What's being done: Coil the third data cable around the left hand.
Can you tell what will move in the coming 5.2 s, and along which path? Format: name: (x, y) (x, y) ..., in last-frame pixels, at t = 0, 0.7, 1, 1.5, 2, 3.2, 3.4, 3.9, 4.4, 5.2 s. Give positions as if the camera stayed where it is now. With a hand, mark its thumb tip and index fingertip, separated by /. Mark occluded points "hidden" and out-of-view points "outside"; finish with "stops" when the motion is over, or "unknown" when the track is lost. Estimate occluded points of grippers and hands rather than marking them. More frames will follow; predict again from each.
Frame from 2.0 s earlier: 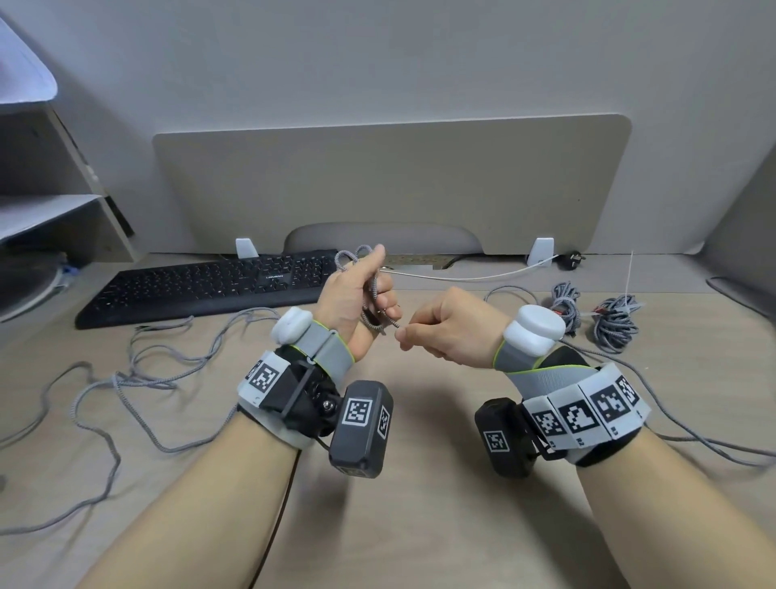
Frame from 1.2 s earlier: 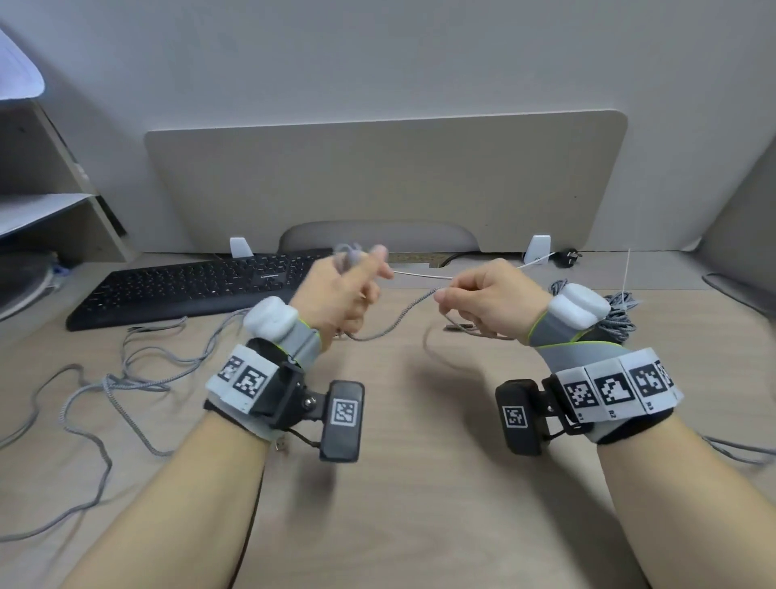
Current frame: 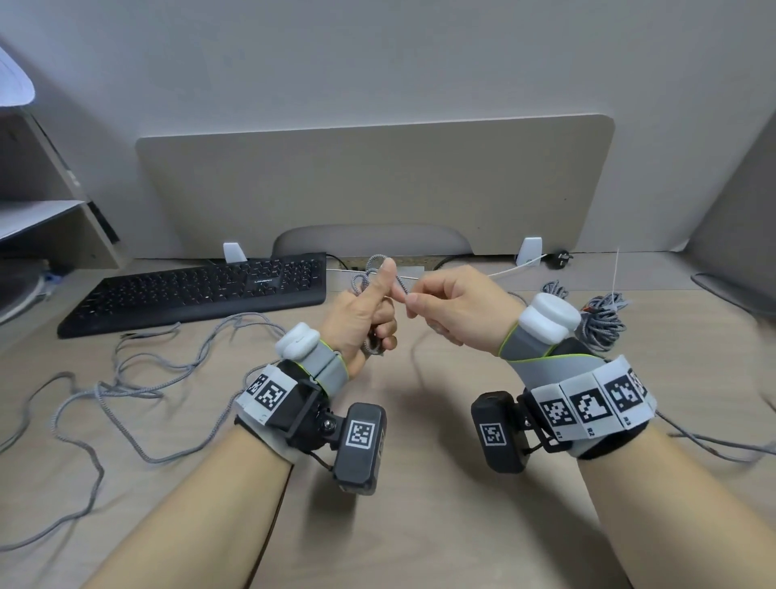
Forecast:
gray braided data cable: (367, 287) (313, 288) (321, 260) (376, 293) (379, 290) (390, 304) (381, 299) (355, 285) (340, 265) (370, 281)
left hand: (392, 257)/(399, 296) (322, 251)/(322, 260) (356, 257)/(358, 260) (400, 300)/(396, 312) (401, 264)/(400, 305) (427, 315)/(417, 323) (416, 302)/(407, 322) (380, 253)/(375, 292) (363, 253)/(349, 274) (401, 295)/(391, 297)
right hand: (408, 297)/(413, 320) (405, 315)/(411, 338) (414, 307)/(426, 332) (424, 285)/(430, 312) (413, 287)/(416, 313) (420, 295)/(433, 319) (421, 290)/(428, 316) (422, 282)/(424, 307) (390, 313)/(399, 340) (419, 291)/(434, 322)

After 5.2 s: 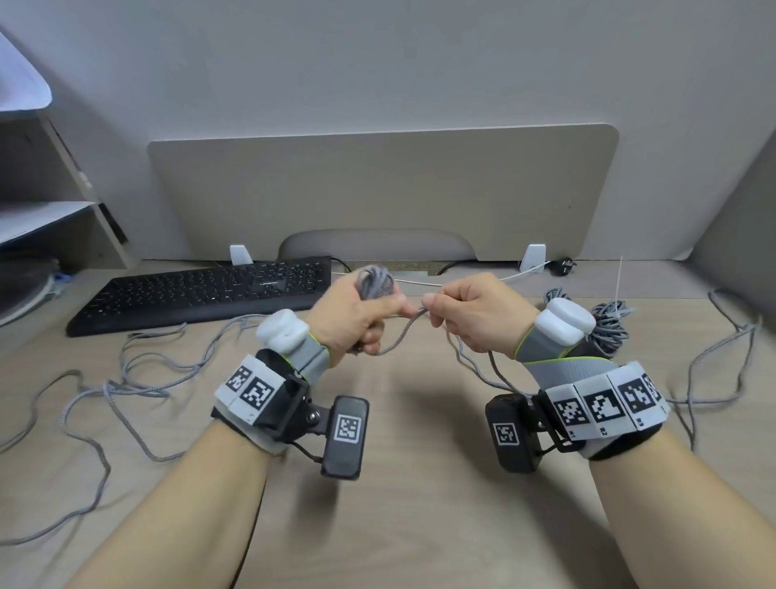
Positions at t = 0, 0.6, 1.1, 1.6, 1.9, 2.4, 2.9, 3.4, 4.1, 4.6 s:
gray braided data cable: (375, 285) (332, 271) (384, 323) (334, 298) (319, 254) (404, 308) (330, 267) (376, 288) (353, 267) (391, 295)
left hand: (405, 300)/(395, 301) (363, 275)/(350, 284) (398, 257)/(400, 299) (346, 252)/(334, 271) (355, 257)/(342, 266) (434, 326)/(426, 326) (363, 259)/(343, 276) (413, 271)/(393, 291) (387, 278)/(368, 281) (415, 312)/(403, 309)
right hand: (423, 295)/(437, 327) (440, 283)/(440, 311) (401, 312)/(406, 340) (396, 320)/(405, 348) (425, 310)/(437, 333) (424, 297)/(438, 321) (442, 286)/(437, 309) (388, 334)/(399, 354) (421, 320)/(425, 342) (425, 302)/(443, 324)

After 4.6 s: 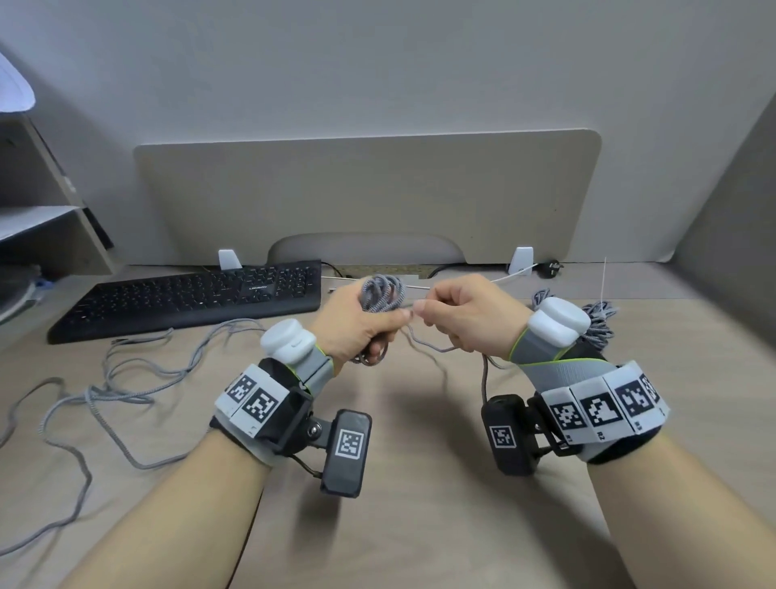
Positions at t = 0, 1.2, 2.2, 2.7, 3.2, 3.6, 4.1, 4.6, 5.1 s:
gray braided data cable: (381, 296) (296, 282) (388, 304) (346, 284) (365, 290) (279, 246) (388, 305) (354, 289) (366, 314)
left hand: (405, 313)/(393, 311) (307, 246)/(298, 263) (421, 318)/(409, 313) (373, 262)/(357, 287) (395, 298)/(380, 296) (311, 252)/(296, 253) (421, 331)/(406, 319) (383, 304)/(372, 295) (395, 267)/(376, 288)
right hand: (415, 303)/(433, 324) (411, 323)/(418, 343) (419, 296)/(423, 317) (421, 294)/(421, 316) (393, 330)/(406, 342) (415, 321)/(426, 340) (420, 314)/(427, 333) (418, 308)/(421, 324) (415, 309)/(419, 326)

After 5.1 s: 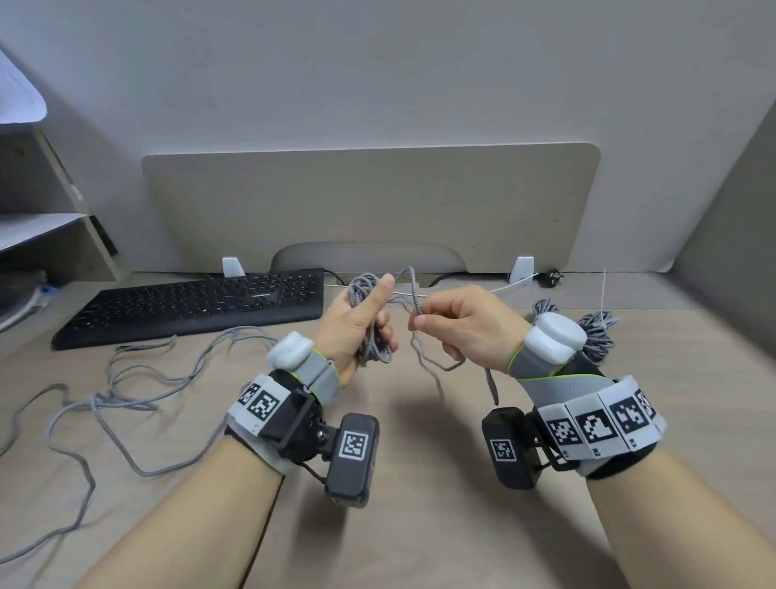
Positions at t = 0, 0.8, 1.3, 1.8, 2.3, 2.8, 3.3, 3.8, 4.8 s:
gray braided data cable: (369, 323) (305, 292) (262, 260) (257, 263) (272, 264) (363, 298) (366, 319) (336, 275) (341, 289)
left hand: (398, 277)/(379, 297) (317, 275)/(310, 278) (292, 267)/(271, 278) (283, 274)/(258, 277) (301, 277)/(279, 277) (391, 312)/(375, 298) (391, 302)/(372, 311) (367, 280)/(341, 286) (368, 292)/(360, 302)
right hand: (418, 318)/(422, 335) (435, 339)/(420, 335) (423, 327)/(439, 323) (424, 323)/(462, 320) (448, 314)/(459, 335) (439, 318)/(440, 343) (420, 319)/(426, 345) (425, 317)/(431, 338) (437, 291)/(436, 316)

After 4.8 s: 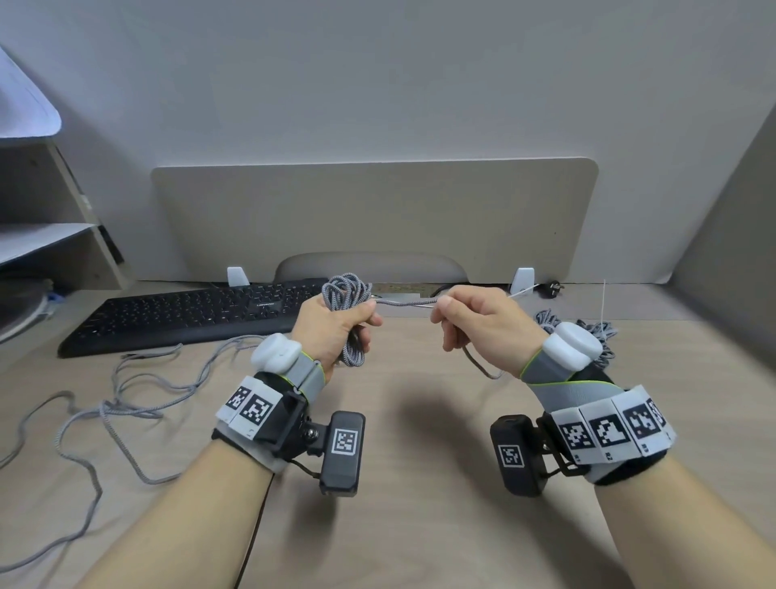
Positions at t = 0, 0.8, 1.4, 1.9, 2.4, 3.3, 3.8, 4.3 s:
gray braided data cable: (347, 299) (382, 326) (312, 291) (399, 335) (330, 294) (324, 311) (373, 312) (380, 316)
left hand: (372, 301)/(365, 312) (408, 309)/(403, 313) (339, 275)/(319, 287) (429, 353)/(421, 337) (364, 297)/(340, 304) (339, 286)/(339, 299) (406, 328)/(393, 316) (411, 329)/(389, 319)
right hand: (440, 301)/(440, 326) (418, 331)/(419, 349) (423, 339)/(428, 354) (433, 322)/(439, 339) (435, 318)/(436, 339) (409, 342)/(413, 358) (427, 331)/(427, 347) (424, 330)/(434, 347)

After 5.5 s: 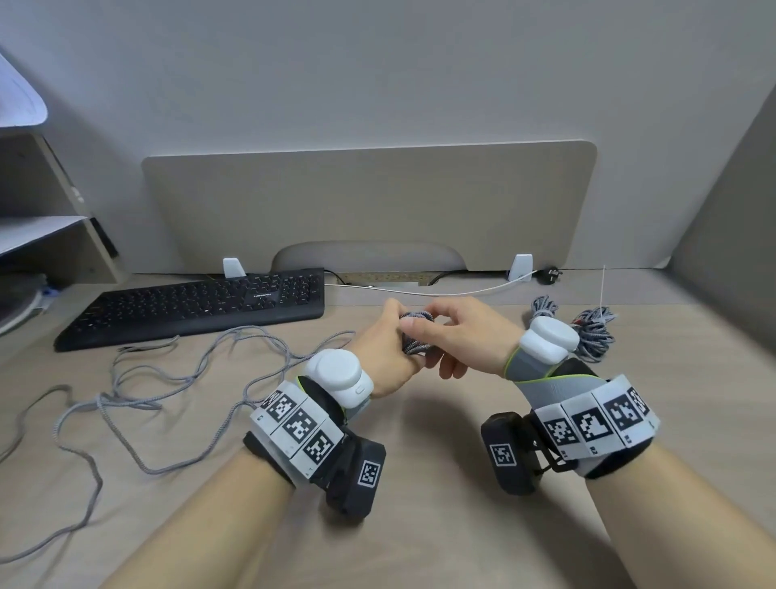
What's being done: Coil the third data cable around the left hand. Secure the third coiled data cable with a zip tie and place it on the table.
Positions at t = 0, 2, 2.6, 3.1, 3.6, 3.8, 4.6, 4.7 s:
gray braided data cable: (418, 334) (636, 404) (564, 403) (453, 372) (421, 374) (428, 379) stops
white zip tie: hidden outside (624, 418) (480, 369) (434, 363) (443, 365) (440, 371) (440, 371)
left hand: (427, 350)/(409, 326) (612, 408)/(602, 399) (527, 397)/(549, 354) (455, 403)/(458, 404) (442, 397)/(442, 386) (449, 403)/(447, 393) (452, 403)/(457, 402) (451, 402)/(457, 400)
right hand: (401, 321)/(412, 331) outside (635, 402)/(633, 405) (501, 393)/(494, 389) (461, 390)/(459, 385) (470, 397)/(464, 390) stops

